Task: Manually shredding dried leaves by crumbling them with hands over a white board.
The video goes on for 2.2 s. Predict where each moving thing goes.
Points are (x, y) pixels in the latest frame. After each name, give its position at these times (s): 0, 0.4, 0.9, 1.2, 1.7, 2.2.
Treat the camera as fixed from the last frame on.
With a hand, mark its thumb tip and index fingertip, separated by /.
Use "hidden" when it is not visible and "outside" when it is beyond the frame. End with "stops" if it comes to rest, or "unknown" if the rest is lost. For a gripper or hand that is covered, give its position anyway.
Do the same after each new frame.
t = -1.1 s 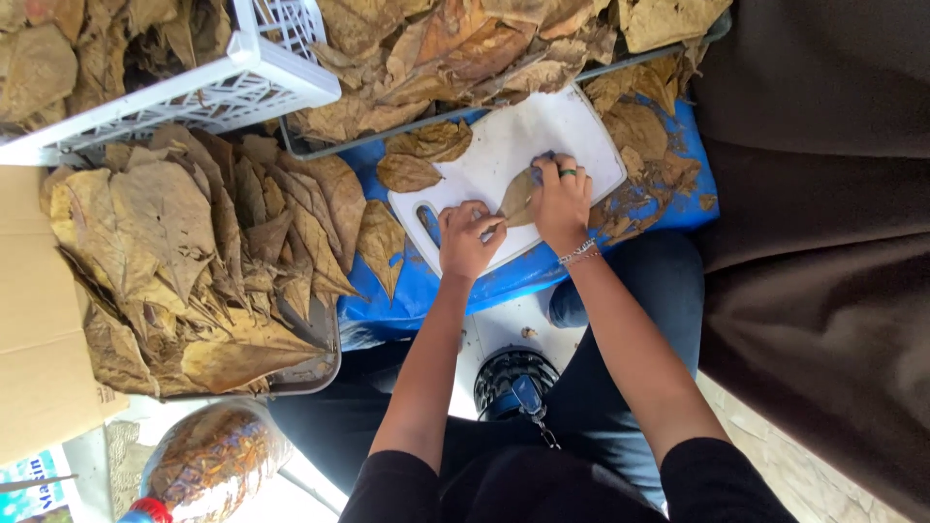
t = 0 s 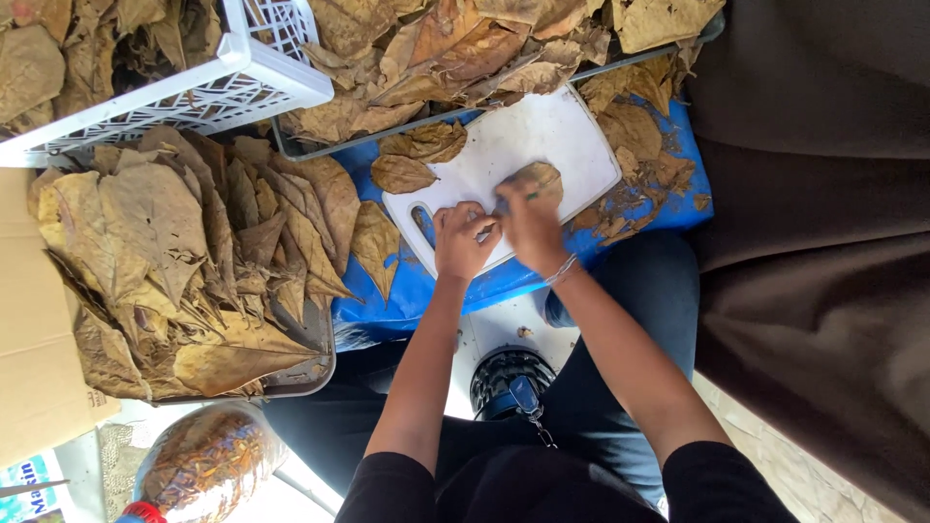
small blue-gray cloth: (503, 202) (509, 189) (500, 202) (533, 171) (531, 176) (525, 179)
right hand: (508, 216)/(498, 187) (512, 202)/(503, 169) (504, 224)/(499, 204) (529, 189)/(528, 174) (529, 193)/(527, 177) (523, 197)/(521, 180)

